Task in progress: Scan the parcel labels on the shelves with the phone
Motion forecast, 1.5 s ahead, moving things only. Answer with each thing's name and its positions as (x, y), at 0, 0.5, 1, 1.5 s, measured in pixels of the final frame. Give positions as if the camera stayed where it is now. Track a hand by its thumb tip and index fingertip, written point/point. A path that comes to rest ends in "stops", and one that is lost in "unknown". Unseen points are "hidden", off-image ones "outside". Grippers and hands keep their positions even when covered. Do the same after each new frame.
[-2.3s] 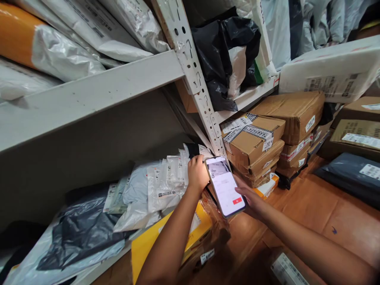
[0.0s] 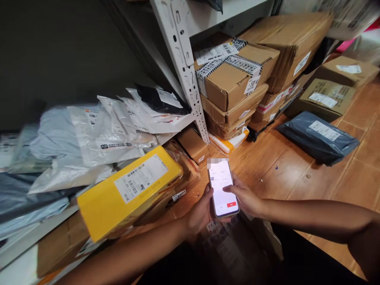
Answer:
smartphone: (223, 188) (207, 194) stops
left hand: (213, 187)/(224, 184) (201, 199)/(207, 186) (205, 211)/(207, 187) (206, 220)/(207, 187)
right hand: (223, 189)/(223, 178) (214, 196)/(211, 188) (215, 201)/(207, 185) (211, 195)/(210, 187)

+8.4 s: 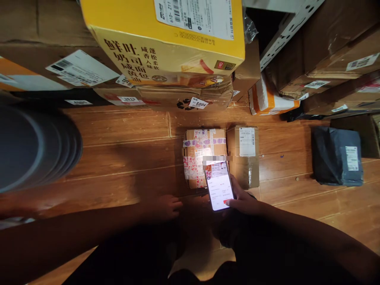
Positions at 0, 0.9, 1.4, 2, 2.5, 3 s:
smartphone: (219, 186) (227, 182) (227, 182) (226, 181) (227, 181) (222, 188)
right hand: (225, 204)/(219, 175) (232, 200)/(228, 173) (232, 200)/(228, 174) (232, 200)/(228, 172) (231, 200)/(228, 173) (229, 204)/(223, 178)

